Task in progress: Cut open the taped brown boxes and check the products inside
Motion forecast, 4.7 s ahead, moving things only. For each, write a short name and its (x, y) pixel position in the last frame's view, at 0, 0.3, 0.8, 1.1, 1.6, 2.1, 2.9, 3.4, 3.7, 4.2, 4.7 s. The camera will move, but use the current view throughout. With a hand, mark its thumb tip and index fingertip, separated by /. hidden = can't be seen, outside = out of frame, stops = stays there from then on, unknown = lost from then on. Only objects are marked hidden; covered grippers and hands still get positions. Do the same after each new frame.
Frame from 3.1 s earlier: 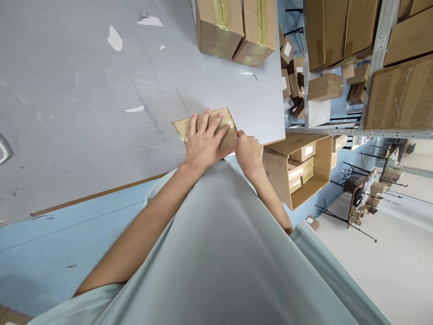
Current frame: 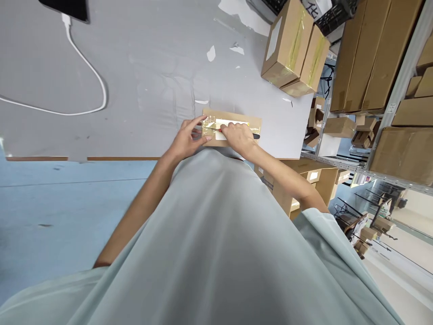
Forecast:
small taped brown cardboard box: (231, 129) (234, 130) (235, 130) (235, 131) (218, 126) (235, 126) (232, 114) stops
red and black utility knife: (238, 134) (277, 139) (273, 138) (274, 140) (260, 140) (261, 124) (223, 125) (211, 119) (217, 140) (258, 140) (267, 123)
left hand: (212, 138)/(206, 117) (217, 135)/(206, 117) (221, 134)/(206, 117) (219, 132)/(207, 118) (184, 124)/(170, 111) (216, 126)/(207, 113) (213, 102)/(208, 96) (215, 102)/(210, 96) (211, 97)/(209, 93) (239, 108)/(234, 99) (258, 125)/(256, 118)
right hand: (226, 133)/(227, 132) (271, 137)/(265, 138) (268, 138)/(264, 138) (267, 140)/(264, 140) (256, 129)/(252, 136) (256, 123)/(257, 115) (222, 128)/(219, 123) (213, 124)/(216, 123) (223, 146)/(222, 145) (255, 142)/(251, 138) (261, 125)/(258, 120)

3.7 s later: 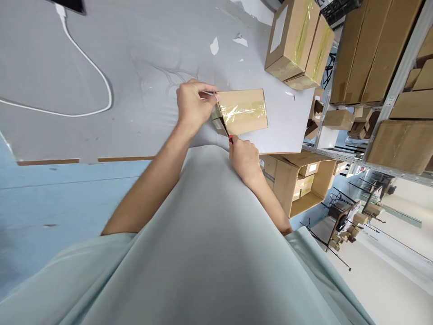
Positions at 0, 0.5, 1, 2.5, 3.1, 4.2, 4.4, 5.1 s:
small taped brown cardboard box: (240, 112) (247, 114) (242, 113) (241, 117) (247, 118) (225, 120) (231, 122) (233, 127)
red and black utility knife: (231, 139) (269, 138) (274, 121) hidden (278, 130) (271, 137) stops
left hand: (221, 95)/(218, 91) (251, 107)/(245, 97) (267, 122)/(264, 115) (266, 135)/(264, 122) (247, 126)/(226, 95) (198, 119)/(186, 111) unknown
right hand: (235, 144)/(232, 143) (265, 139)/(260, 135) (270, 122)/(265, 117) unknown

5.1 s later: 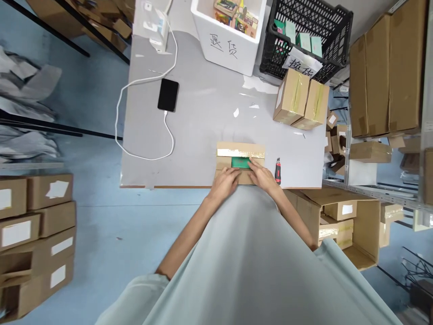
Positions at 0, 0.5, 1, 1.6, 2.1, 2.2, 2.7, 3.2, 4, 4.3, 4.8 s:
small taped brown cardboard box: (240, 162) (237, 164) (237, 155) (239, 156) (236, 153) (236, 153) (233, 154) (232, 157) (240, 156) (238, 157) (239, 168)
green and pink product box: (240, 162) (240, 162) (240, 162) (240, 162) (240, 162) (240, 162) (238, 160) (239, 162) (234, 160) (232, 158) (253, 129)
left hand: (236, 179)/(243, 173) (236, 181)/(239, 176) (234, 177)/(233, 171) (226, 161)/(228, 151) (234, 162)/(234, 154) (236, 163)/(235, 156) (231, 160)/(234, 152) (228, 165)/(236, 152) (211, 170)/(226, 154) (220, 177)/(220, 148) (233, 144)/(243, 138)
right hand: (250, 174)/(244, 163) (252, 167)/(246, 157) (250, 156)/(247, 134) (266, 153)/(257, 140) (264, 153)/(254, 139) (263, 155)/(254, 140) (258, 157)/(249, 145) (257, 157)/(250, 146) (260, 152)/(259, 143) (263, 160)/(260, 147) (281, 130)/(274, 101)

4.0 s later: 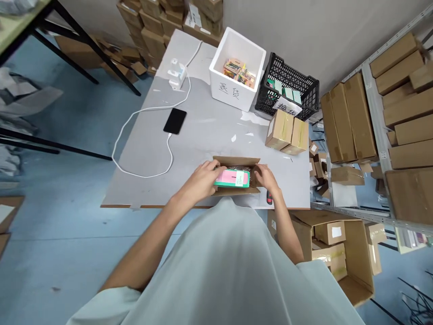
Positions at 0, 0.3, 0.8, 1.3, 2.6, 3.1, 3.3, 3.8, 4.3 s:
green and pink product box: (232, 178) (232, 175) (252, 150) (255, 154) (240, 125) (247, 114) (254, 116) (268, 121) (266, 135)
left hand: (212, 185)/(226, 172) (224, 189)/(224, 165) (239, 159)/(245, 156) (251, 181)/(246, 160) (229, 101)/(208, 70) (265, 131)/(238, 97) (278, 135)/(240, 91) (269, 160)/(250, 128) (272, 175)/(256, 153)
right hand: (255, 171)/(254, 163) (260, 175)/(256, 166) (276, 149)/(270, 130) (287, 146)/(281, 144) (268, 163)/(242, 163) (276, 156)/(263, 136) (251, 170)/(278, 140) (277, 168)/(276, 149) (289, 168)/(306, 138)

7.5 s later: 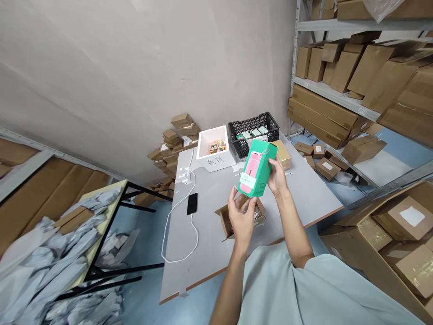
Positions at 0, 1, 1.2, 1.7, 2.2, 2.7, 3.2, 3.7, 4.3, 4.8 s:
small taped brown cardboard box: (240, 217) (240, 217) (240, 217) (240, 217) (240, 217) (240, 217) (229, 226) outside outside hidden
green and pink product box: (257, 169) (247, 179) (245, 178) (257, 185) (237, 131) (237, 131) (237, 131) hidden hidden hidden
left hand: (255, 196)/(235, 186) (244, 191)/(231, 183) (239, 180)/(235, 179) (250, 183)/(250, 183) unknown
right hand: (267, 156)/(264, 148) (242, 165)/(246, 150) (243, 176)/(246, 164) (255, 182)/(256, 179) (240, 130)/(244, 132) (260, 204)/(261, 208) (243, 227)/(249, 218) outside outside unknown

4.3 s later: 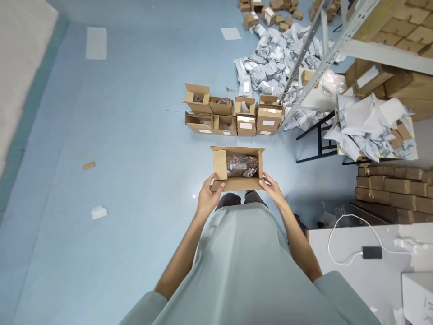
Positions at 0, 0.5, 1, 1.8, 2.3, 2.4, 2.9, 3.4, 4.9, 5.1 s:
small taped brown cardboard box: (238, 168) (203, 113) (208, 104) (214, 117) (218, 120) (217, 118) (213, 112) (214, 110) hidden hidden
left hand: (222, 183)/(216, 173) (191, 126)/(187, 121) (198, 113)/(195, 110) unknown
right hand: (258, 180)/(260, 171) (218, 117)/(224, 118) (217, 108)/(223, 110) (220, 122)/(225, 121) (227, 127)/(229, 128) (228, 125)/(229, 127) (227, 115)/(227, 118) (226, 113)/(227, 114) outside/(272, 319) outside

